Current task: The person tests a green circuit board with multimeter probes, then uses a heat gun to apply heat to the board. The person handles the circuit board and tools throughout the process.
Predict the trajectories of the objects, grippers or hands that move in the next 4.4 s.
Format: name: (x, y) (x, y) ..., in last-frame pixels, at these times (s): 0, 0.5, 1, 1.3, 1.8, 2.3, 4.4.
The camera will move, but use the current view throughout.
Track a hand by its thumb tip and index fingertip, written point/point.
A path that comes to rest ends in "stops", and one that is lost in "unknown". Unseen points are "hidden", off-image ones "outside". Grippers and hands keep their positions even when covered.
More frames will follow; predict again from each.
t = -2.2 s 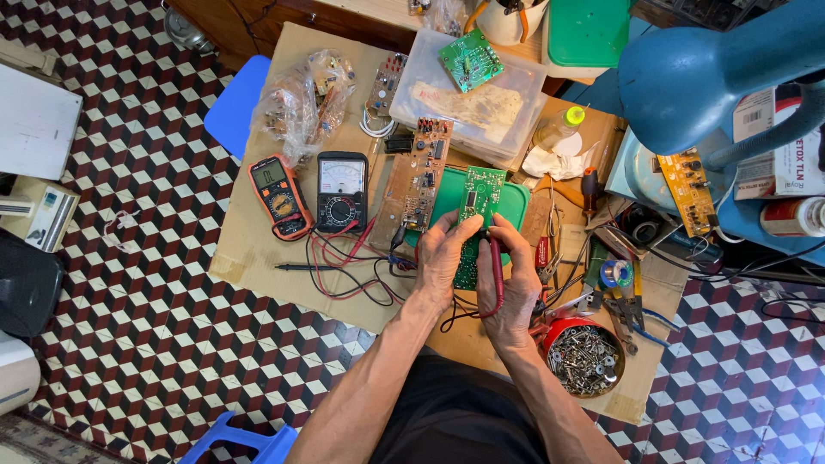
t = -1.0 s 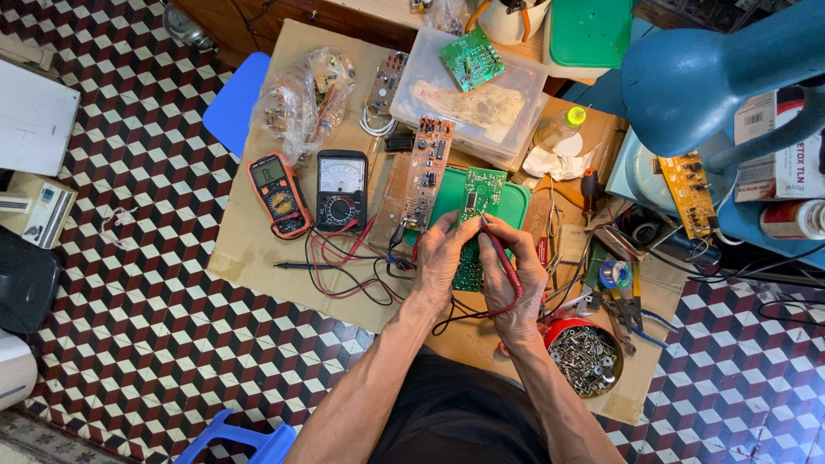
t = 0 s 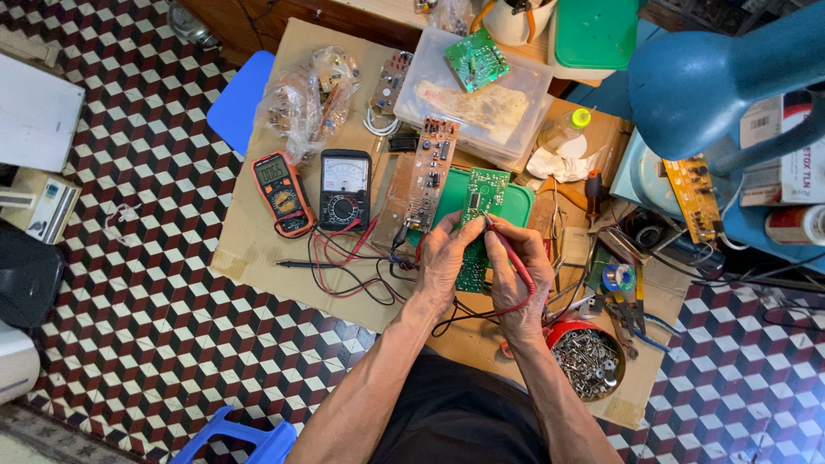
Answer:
long green circuit board: (481, 228) (482, 233) (474, 229) (487, 228) (515, 237) (529, 217) (573, 264)
red and black multimeter probes: (513, 256) (516, 257) (500, 256) (533, 303) (536, 300) (572, 288) hidden
left hand: (479, 221)/(481, 213) (479, 224)/(479, 213) (470, 220)/(470, 208) (485, 221)/(482, 207) (505, 223)/(504, 214) (513, 198)/(514, 195) (512, 231)/(510, 233)
right hand: (496, 238)/(502, 229) (494, 240)/(501, 230) (482, 244)/(491, 228) (523, 291)/(536, 268) (527, 247)/(527, 231) (588, 311)/(576, 308) outside

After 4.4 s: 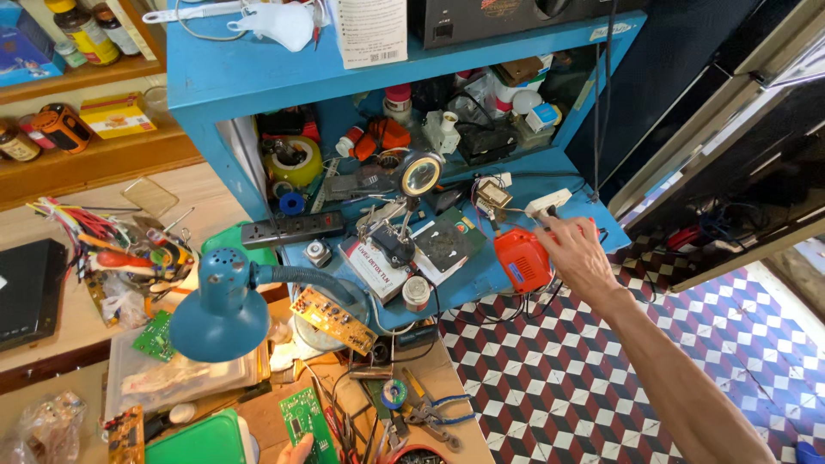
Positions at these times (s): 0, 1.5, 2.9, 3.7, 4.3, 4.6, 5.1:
long green circuit board: (309, 429) (252, 414) (217, 443) stops
red soldering heat gun: (521, 259) outside outside outside outside outside outside
left hand: (247, 437)/(254, 436) (238, 410)/(239, 404) outside outside outside outside outside/(307, 463)
right hand: (557, 254)/(540, 230) outside outside outside outside outside outside

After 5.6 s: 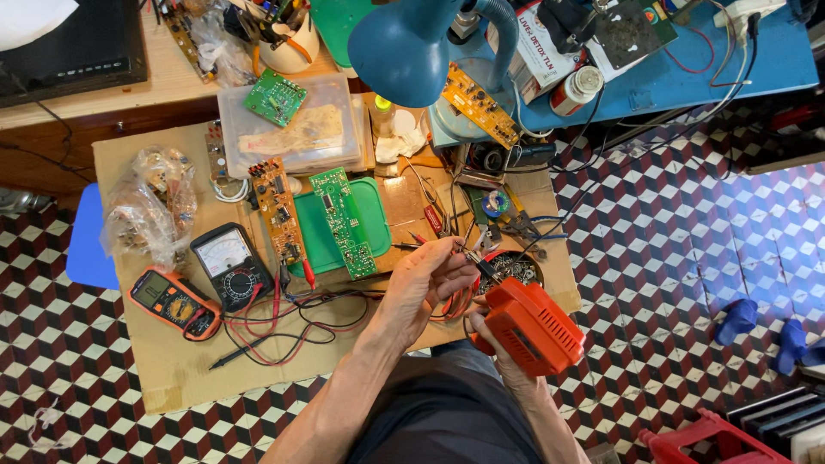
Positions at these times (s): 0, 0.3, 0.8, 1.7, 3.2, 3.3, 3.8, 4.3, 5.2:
red soldering heat gun: (532, 327) (545, 327) (533, 326) (564, 344) (576, 274) (569, 271) (490, 238) (428, 206) (436, 204)
small wooden compartment box: (480, 162) (480, 162) (480, 162) (480, 162) (442, 196) (421, 202) (388, 213) (381, 210) (381, 210)
left hand: (441, 243)/(457, 246) (458, 245)/(468, 250) (466, 235)/(469, 251) (441, 190)/(441, 193) (414, 237)/(421, 239) (398, 245)/(401, 243) (375, 251)/(379, 253) (383, 301)/(377, 293) (360, 311)/(356, 299)
right hand: (477, 321)/(485, 299) (490, 329)/(488, 314) (516, 351)/(520, 343) (549, 362)/(558, 353) (538, 281)/(552, 257) (531, 277)/(544, 254) (466, 263)/(466, 242) (409, 227)/(418, 229) (410, 226)/(414, 226)

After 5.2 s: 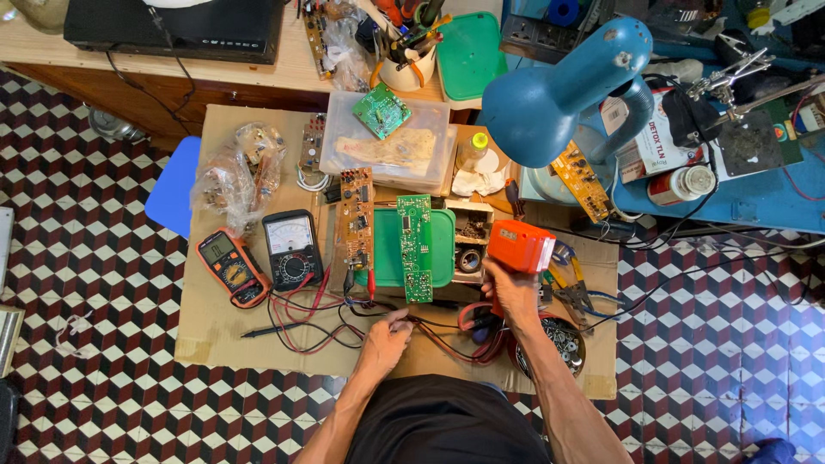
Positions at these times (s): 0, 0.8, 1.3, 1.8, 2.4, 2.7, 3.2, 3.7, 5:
red soldering heat gun: (520, 246) (517, 247) (523, 250) (522, 251) (513, 254) (520, 249) (519, 249) (519, 243) (547, 267)
left hand: (410, 325)/(407, 311) (419, 325)/(415, 310) (421, 325)/(417, 309) (420, 324)/(416, 310) (419, 325)/(415, 312) (420, 326)/(416, 312) (428, 331)/(425, 321) (422, 248)/(387, 217) (419, 237)/(419, 230)
right hand: (487, 260)/(489, 260) (485, 264)/(488, 266) (489, 266)/(490, 269) (489, 267)/(491, 269) (487, 268)/(496, 274) (490, 266)/(494, 274) (486, 265)/(493, 269) (487, 259)/(492, 265) (505, 277)/(508, 271)

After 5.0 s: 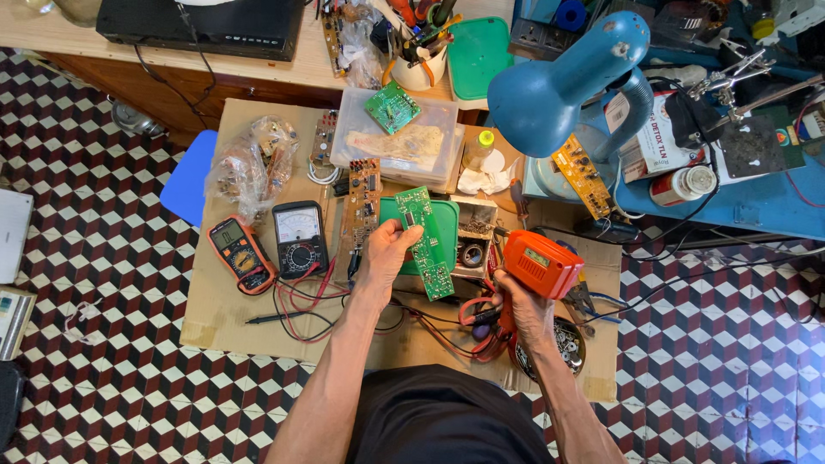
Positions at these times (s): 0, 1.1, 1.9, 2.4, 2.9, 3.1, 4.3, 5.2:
long green circuit board: (424, 242) (413, 256) (425, 255) (429, 255) (434, 256) (432, 253) (438, 256) (439, 247)
red soldering heat gun: (540, 264) (519, 265) (514, 255) (515, 254) (519, 260) (540, 280) (521, 288) (514, 272)
left hand: (419, 230)/(419, 224) (411, 247)/(409, 231) (420, 243)/(420, 231) (423, 243)/(426, 233) (427, 243)/(427, 233) (428, 241)/(428, 231) (435, 249)/(429, 233) (436, 242)/(430, 230)
right hand: (499, 272)/(502, 268) (493, 282)/(506, 270) (485, 268)/(496, 272) (486, 268)/(496, 273) (490, 272)/(500, 265) (502, 289)/(507, 288) (476, 300)/(476, 294) (469, 286)/(471, 282)

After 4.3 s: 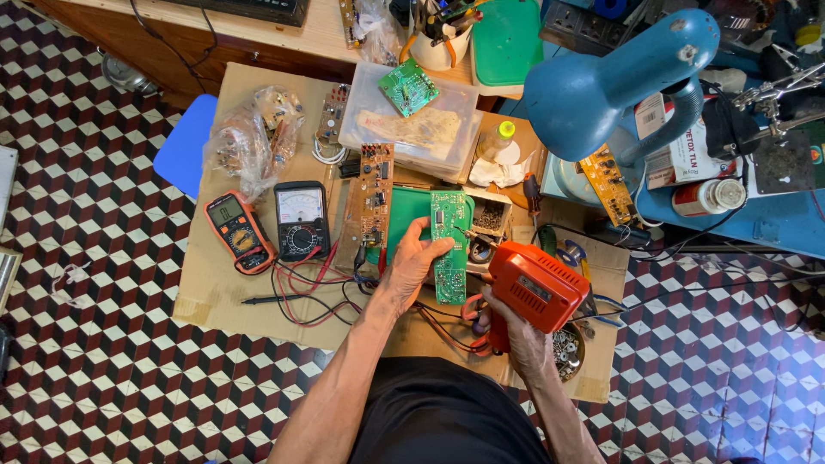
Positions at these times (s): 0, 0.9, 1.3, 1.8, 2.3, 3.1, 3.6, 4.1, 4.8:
red soldering heat gun: (536, 286) (530, 270) (527, 270) (524, 270) (524, 269) (525, 268) (525, 267) (525, 265) (527, 259)
right hand: (489, 296)/(487, 289) (483, 282)/(484, 276) (480, 280)/(482, 275) (478, 280)/(478, 277) (479, 280)/(479, 273) (480, 280)/(480, 274) (480, 281)/(478, 275) (480, 278)/(479, 271) (483, 275)/(482, 271)

